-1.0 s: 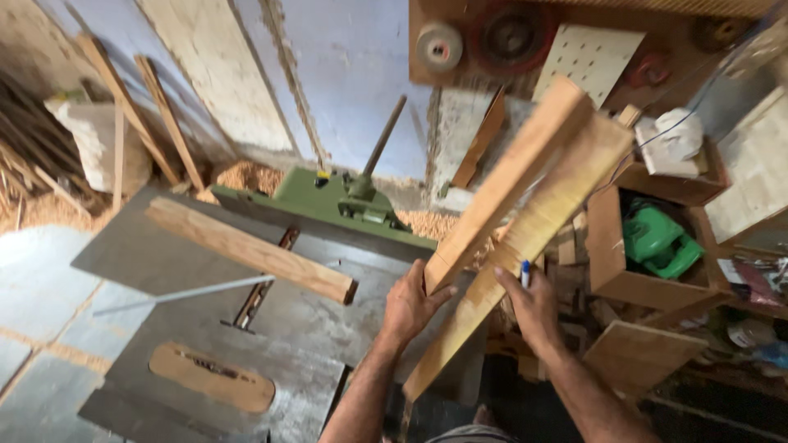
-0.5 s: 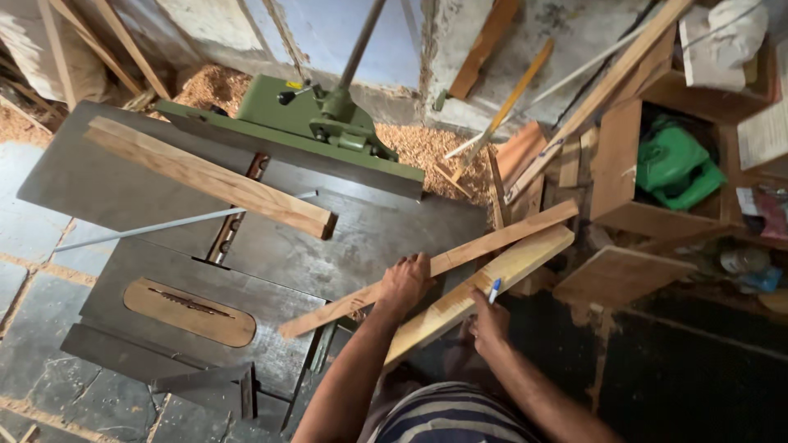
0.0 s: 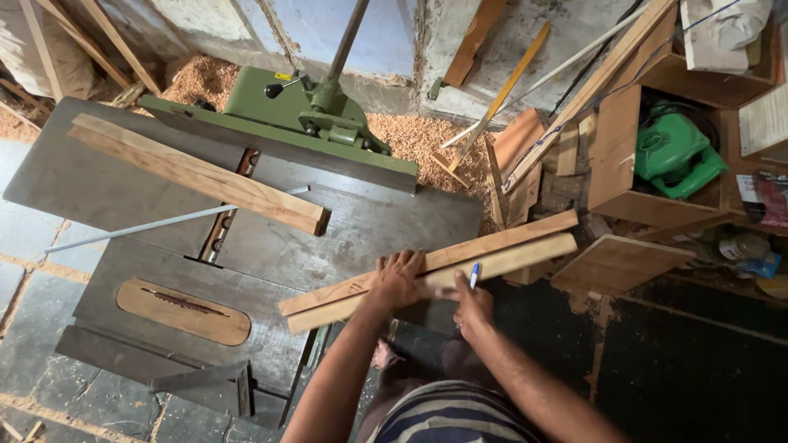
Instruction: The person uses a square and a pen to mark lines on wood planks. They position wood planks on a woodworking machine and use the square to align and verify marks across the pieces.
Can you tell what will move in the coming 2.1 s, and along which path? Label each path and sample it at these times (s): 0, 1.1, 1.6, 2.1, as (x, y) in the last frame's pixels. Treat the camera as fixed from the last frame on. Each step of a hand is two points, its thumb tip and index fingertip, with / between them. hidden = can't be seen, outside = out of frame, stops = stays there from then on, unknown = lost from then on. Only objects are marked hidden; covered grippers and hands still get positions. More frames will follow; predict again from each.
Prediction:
reddish-brown wood plank: (431, 260) (422, 248) (410, 246) (406, 251)
pale yellow wood plank: (436, 282) (420, 264) (406, 264) (405, 268)
left hand: (436, 295)/(420, 247) (410, 281)/(410, 239) (399, 280)/(397, 241) (396, 282)/(392, 244)
right hand: (458, 273)/(451, 286) (549, 390)/(544, 395) (536, 376)/(537, 380) (532, 370)/(536, 373)

